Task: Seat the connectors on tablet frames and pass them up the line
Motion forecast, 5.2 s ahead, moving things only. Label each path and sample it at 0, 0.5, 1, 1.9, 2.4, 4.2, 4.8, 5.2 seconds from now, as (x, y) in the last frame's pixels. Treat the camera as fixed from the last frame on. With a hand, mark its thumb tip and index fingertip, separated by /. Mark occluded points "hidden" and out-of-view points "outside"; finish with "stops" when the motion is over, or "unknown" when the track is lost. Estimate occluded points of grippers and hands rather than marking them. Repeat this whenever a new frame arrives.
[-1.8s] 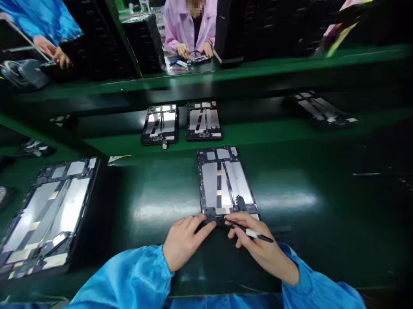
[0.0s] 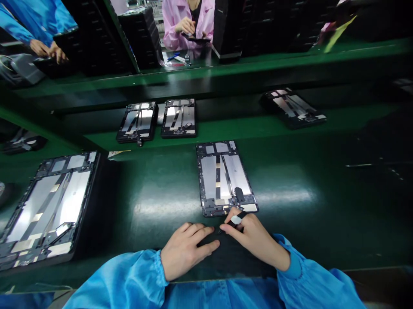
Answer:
black tweezers with white grip: (235, 221) (230, 188) (225, 188) (240, 192) (240, 193) (255, 175) (274, 181) (269, 201)
open tablet frame: (179, 118) (179, 118) (179, 118) (179, 118) (179, 118) hidden (212, 177) (230, 177)
left hand: (211, 249)/(220, 242) (204, 228)/(211, 222) (203, 223)/(208, 217) (201, 221)/(212, 214) (201, 220)/(214, 213) unknown
right hand: (221, 222)/(225, 228) (216, 193)/(223, 196) (211, 194)/(217, 197) (228, 194)/(231, 201) (228, 195)/(231, 201) (244, 171)/(238, 174) (265, 172)/(253, 165) (258, 201)/(253, 188)

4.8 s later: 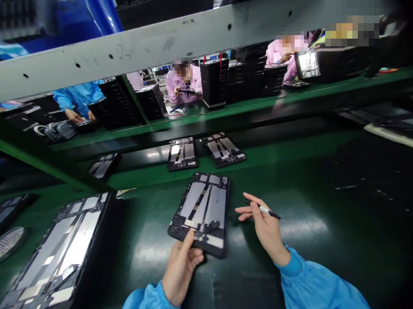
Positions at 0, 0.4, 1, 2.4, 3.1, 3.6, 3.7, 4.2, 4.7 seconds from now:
black tweezers with white grip: (263, 210) (266, 233) (269, 257) (232, 254) (245, 261) (255, 257) (248, 261) (252, 260) (237, 262)
open tablet frame: (203, 210) (220, 209) stops
left hand: (195, 232)/(196, 243) (199, 246)/(195, 218) (213, 256)/(211, 241) (204, 260)/(215, 252) (205, 259)/(217, 249) (203, 260)/(215, 253) (203, 259)/(214, 253) (209, 280)/(219, 274) (218, 296)/(227, 287)
right hand: (252, 202)/(244, 195) (255, 234)/(250, 220) (250, 246)/(241, 231) (224, 246)/(212, 238) (231, 256)/(228, 254) (238, 252)/(233, 251) (234, 257)/(227, 253) (231, 257)/(229, 257) (225, 264)/(229, 270)

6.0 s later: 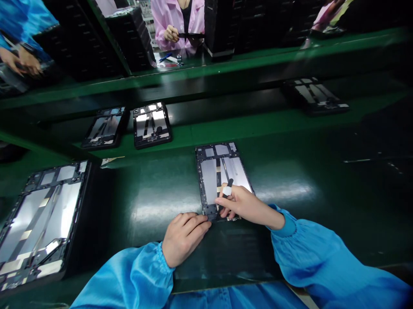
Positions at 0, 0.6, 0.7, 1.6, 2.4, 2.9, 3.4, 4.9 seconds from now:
black tweezers with white grip: (226, 193) (250, 198) (248, 200) (246, 201) (265, 195) (267, 193) (255, 189) (268, 220)
open tablet frame: (223, 179) (223, 179) (223, 179) (223, 179) (224, 180) (201, 108) stops
open tablet frame: (152, 125) (152, 125) (152, 125) (152, 125) (152, 125) (152, 125) (106, 112) (227, 184)
left hand: (205, 228)/(211, 223) (204, 230)/(215, 222) (204, 230)/(214, 222) (204, 228)/(216, 219) (224, 222)/(226, 207) (153, 123)/(145, 120) (112, 122)/(116, 126) (213, 226)/(211, 214)
right hand: (213, 200)/(218, 202) (233, 199)/(238, 204) (234, 201)/(239, 207) (232, 201)/(236, 209) (255, 189)/(254, 197) (254, 187)/(254, 194) (243, 183)/(237, 182) (251, 217)/(244, 200)

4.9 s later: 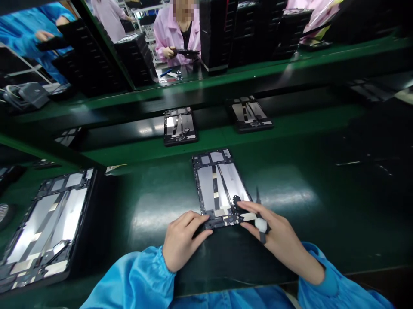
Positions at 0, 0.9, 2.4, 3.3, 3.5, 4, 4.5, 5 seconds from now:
black tweezers with white grip: (261, 221) (230, 223) (245, 233) (252, 228) (255, 226) (241, 236) (235, 231) (246, 216)
left hand: (208, 229)/(207, 217) (212, 223)/(214, 221) (203, 234)/(215, 225) (201, 231)/(215, 225) (201, 233)/(213, 226) (202, 235)/(211, 228) (209, 260)/(221, 256) (211, 259)/(220, 254)
right hand: (245, 220)/(238, 203) (220, 219)/(212, 211) (229, 228)/(225, 225) (235, 223)/(233, 226) (237, 222)/(234, 224) (227, 234)/(222, 233) (222, 236)/(226, 238) (227, 218)/(231, 225)

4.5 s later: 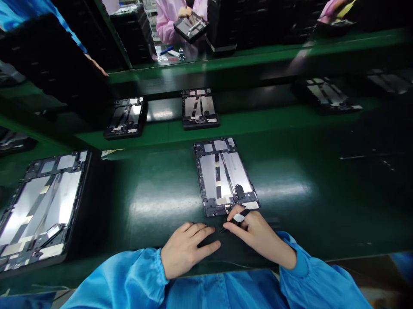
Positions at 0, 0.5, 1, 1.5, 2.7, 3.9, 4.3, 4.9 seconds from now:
black tweezers with white grip: (237, 219) (249, 204) (227, 188) (227, 188) (244, 194) (263, 184) (257, 181) (250, 172)
open tablet frame: (225, 176) (225, 176) (225, 176) (225, 176) (225, 176) (225, 172) (209, 106) (200, 107)
open tablet frame: (199, 107) (199, 107) (199, 107) (199, 107) (199, 107) (199, 107) (199, 107) (150, 112)
left hand: (208, 245)/(221, 242) (211, 244)/(220, 240) (204, 222)/(210, 216) (204, 222)/(210, 216) (203, 220)/(214, 214) (224, 212)/(226, 200) (204, 120)/(201, 117) (136, 116)/(134, 120)
right hand: (223, 223)/(227, 225) (230, 206)/(233, 213) (214, 196)/(219, 196) (215, 194)/(220, 198) (230, 195)/(234, 201) (251, 179)/(251, 187) (246, 176)/(242, 178) (241, 167)/(231, 166)

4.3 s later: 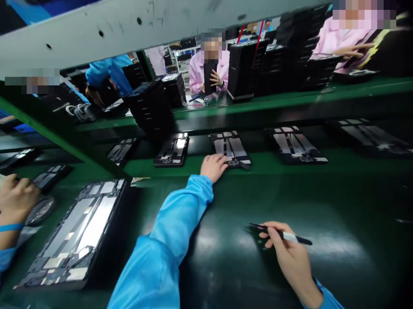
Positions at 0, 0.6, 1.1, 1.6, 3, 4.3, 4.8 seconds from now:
black tweezers with white grip: (283, 235) (273, 223) (281, 233) (297, 265) (243, 267) (261, 286) (272, 285)
open tablet frame: (230, 149) (221, 151) stops
open tablet frame: (173, 149) (177, 152) (231, 219) (240, 222) stops
left hand: (224, 159)/(221, 156) (167, 151)/(165, 154) (206, 219)/(201, 211) (217, 265)/(216, 239) (211, 269)/(225, 263) (210, 269)/(223, 265) (215, 302)/(230, 299)
right hand: (269, 226)/(265, 228) (263, 215)/(252, 211) (268, 226)/(265, 208) (275, 268)/(274, 234) (234, 260)/(222, 247) (246, 279)/(237, 271) (248, 281)/(245, 281)

